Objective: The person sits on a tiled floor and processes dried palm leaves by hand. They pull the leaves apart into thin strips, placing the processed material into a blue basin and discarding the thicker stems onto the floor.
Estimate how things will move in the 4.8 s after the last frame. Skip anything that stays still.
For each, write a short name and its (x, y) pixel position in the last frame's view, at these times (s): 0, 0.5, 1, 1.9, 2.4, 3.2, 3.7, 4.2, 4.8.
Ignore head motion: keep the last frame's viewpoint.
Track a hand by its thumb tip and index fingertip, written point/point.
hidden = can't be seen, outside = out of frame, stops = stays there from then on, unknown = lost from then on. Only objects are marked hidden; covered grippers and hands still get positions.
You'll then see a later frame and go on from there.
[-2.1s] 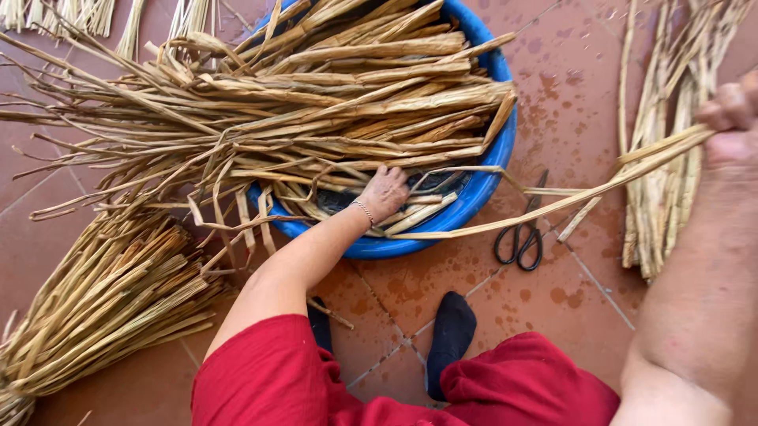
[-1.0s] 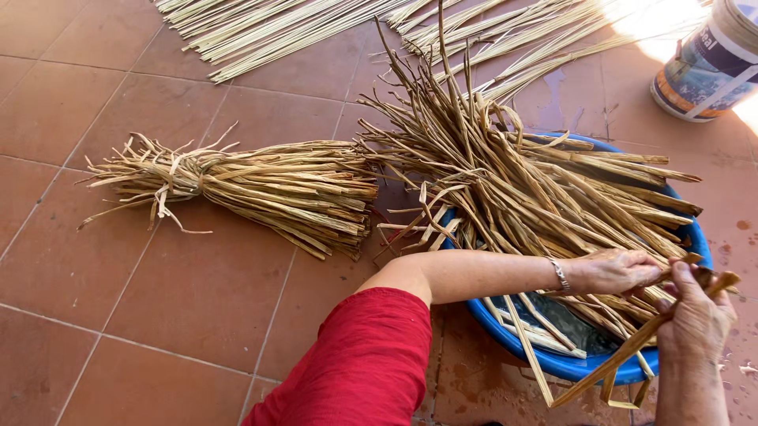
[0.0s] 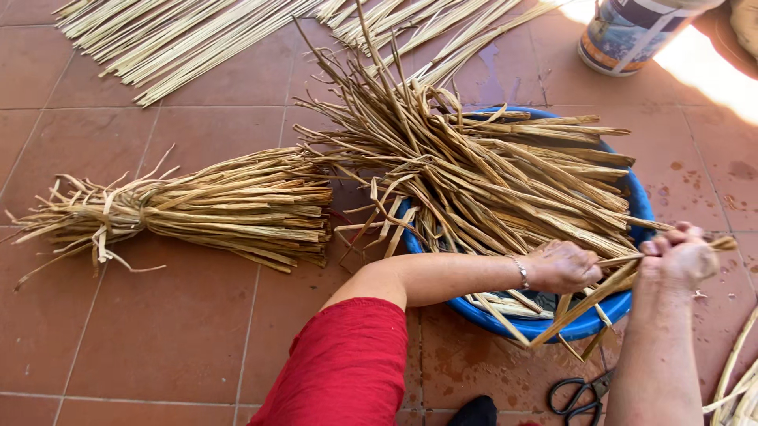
bunch of dried leaf stalks: (610, 284) (665, 354) (664, 369) (648, 344) (611, 292) (624, 282) (636, 308) (631, 333) (684, 355)
left hand: (593, 275)/(574, 276) (532, 301)/(524, 292) (470, 277)/(475, 272) (516, 270)/(516, 268) (609, 239)/(604, 240) (630, 266)/(624, 266) (609, 308)/(600, 307) (537, 332)/(528, 327) (512, 277)/(513, 277)
right hand: (703, 227)/(691, 225) outside outside (721, 276)/(704, 282) (641, 231)/(624, 228) (709, 234)/(685, 232) outside/(751, 273) unknown

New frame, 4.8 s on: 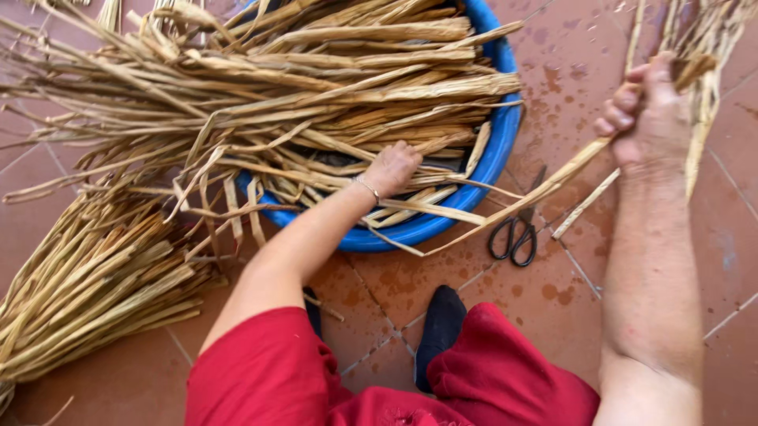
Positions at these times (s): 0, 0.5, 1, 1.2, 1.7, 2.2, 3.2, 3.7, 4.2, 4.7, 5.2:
bunch of dried leaf stalks: (574, 166) (520, 148) (489, 115) (466, 106) (460, 107) (532, 101) (560, 149) (597, 140) (668, 188) (671, 171) (633, 172)
left hand: (408, 169)/(410, 167) (396, 122)/(392, 113) (474, 24)/(475, 51) outside/(467, 20) (481, 33)/(468, 34) (519, 116)/(501, 123) (455, 203)/(447, 207) unknown
right hand: (661, 59)/(638, 85) (526, 56)/(518, 62) outside outside outside outside/(604, 9) (729, 77)/(721, 80) outside outside outside outside

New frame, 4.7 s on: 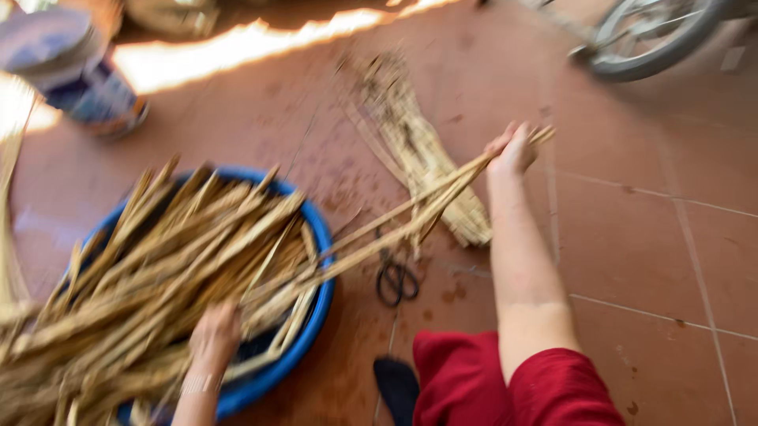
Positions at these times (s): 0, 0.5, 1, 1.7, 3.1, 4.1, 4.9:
bunch of dried leaf stalks: (432, 201) (402, 220) (374, 227) (310, 226) (320, 220) (392, 230) (377, 218)
left hand: (239, 315)/(238, 307) (253, 352)/(247, 350) (265, 269)/(263, 269) (268, 197)/(275, 201) (299, 202)/(300, 215) (325, 323)/(321, 332) (251, 341)/(253, 335)
right hand: (523, 124)/(512, 129) (427, 116)/(428, 127) (339, 145)/(336, 159) (260, 172)/(250, 179) (299, 152)/(295, 160) (455, 148)/(453, 150) (363, 146)/(358, 154)

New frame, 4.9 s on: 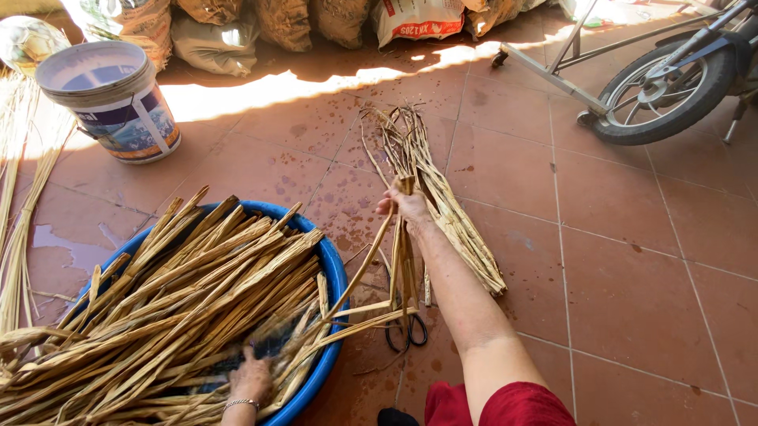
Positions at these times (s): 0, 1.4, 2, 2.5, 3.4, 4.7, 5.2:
bunch of dried leaf stalks: (400, 254) (321, 274) (330, 258) (387, 250) (410, 266) (435, 277) (447, 300)
left hand: (263, 367)/(266, 362) (288, 225)/(292, 222) (321, 213)/(319, 205) (386, 260)/(379, 265) (389, 319)/(380, 325) outside outside
right hand: (393, 186)/(387, 193) (286, 213)/(273, 219) (326, 179)/(320, 183) (406, 186)/(401, 189) (449, 199)/(449, 198) (518, 210)/(517, 207) (557, 213)/(557, 214)

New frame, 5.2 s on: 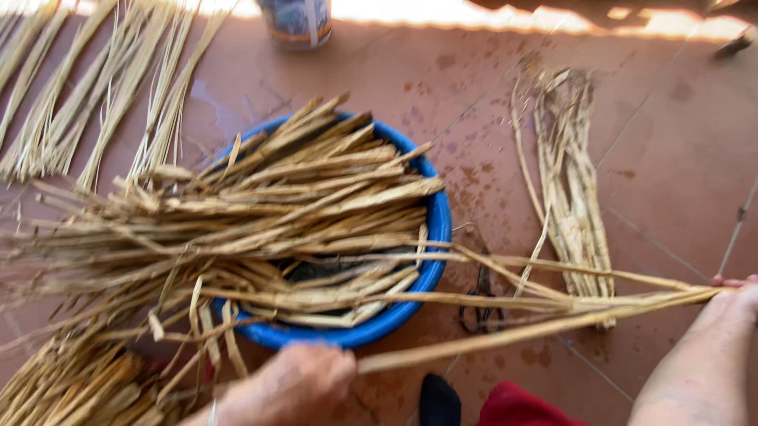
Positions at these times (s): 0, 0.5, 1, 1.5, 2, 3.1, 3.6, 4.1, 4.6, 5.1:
bunch of dried leaf stalks: (568, 308) (540, 262) (514, 255) (472, 241) (457, 243) (501, 247) (490, 242) (461, 250) (456, 241) (464, 224)
left hand: (337, 374)/(331, 371) (323, 306)/(327, 296) (339, 241)/(339, 236) (427, 209)/(430, 209) (450, 188)/(447, 189) (336, 290)/(345, 281) (352, 245)/(353, 242) (378, 220)/(380, 221) (426, 200)/(424, 193) (454, 220)/(446, 229)
right hand: (747, 267)/(747, 268) (618, 202)/(625, 210) (539, 171)/(540, 170) (454, 168)/(446, 169) (461, 155)/(452, 163) (540, 157)/(540, 161) (491, 167)/(491, 170) (438, 178)/(433, 182) (432, 169)/(423, 169) (506, 146)/(500, 148)

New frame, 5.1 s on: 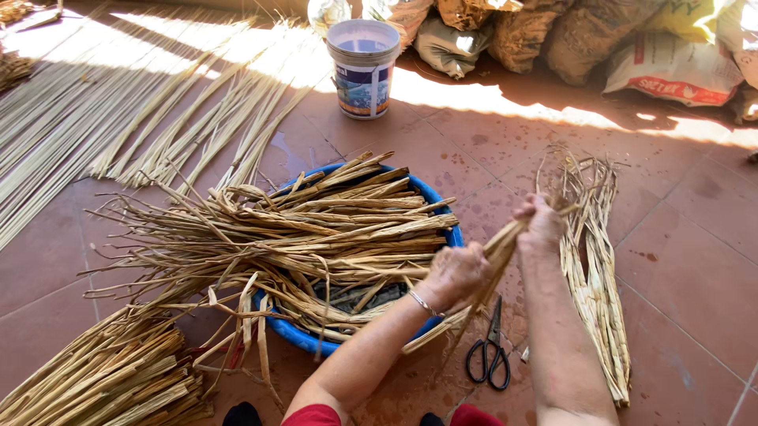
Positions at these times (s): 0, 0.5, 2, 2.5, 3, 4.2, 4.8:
bunch of dried leaf stalks: (491, 258) (526, 283) (510, 285) (474, 266) (464, 263) (570, 294) (546, 208)
left hand: (482, 251)/(475, 259) (445, 316)/(438, 317) (409, 252)/(406, 250) (429, 236)/(430, 223) (460, 216)/(459, 221) (356, 311)/(353, 312) (485, 284)/(465, 181)
right hand: (533, 195)/(528, 196) (608, 229)/(613, 229) (500, 216)/(500, 211) (458, 206)/(452, 204) (473, 191)/(468, 192) (695, 264)/(689, 265) (642, 100)/(640, 101)

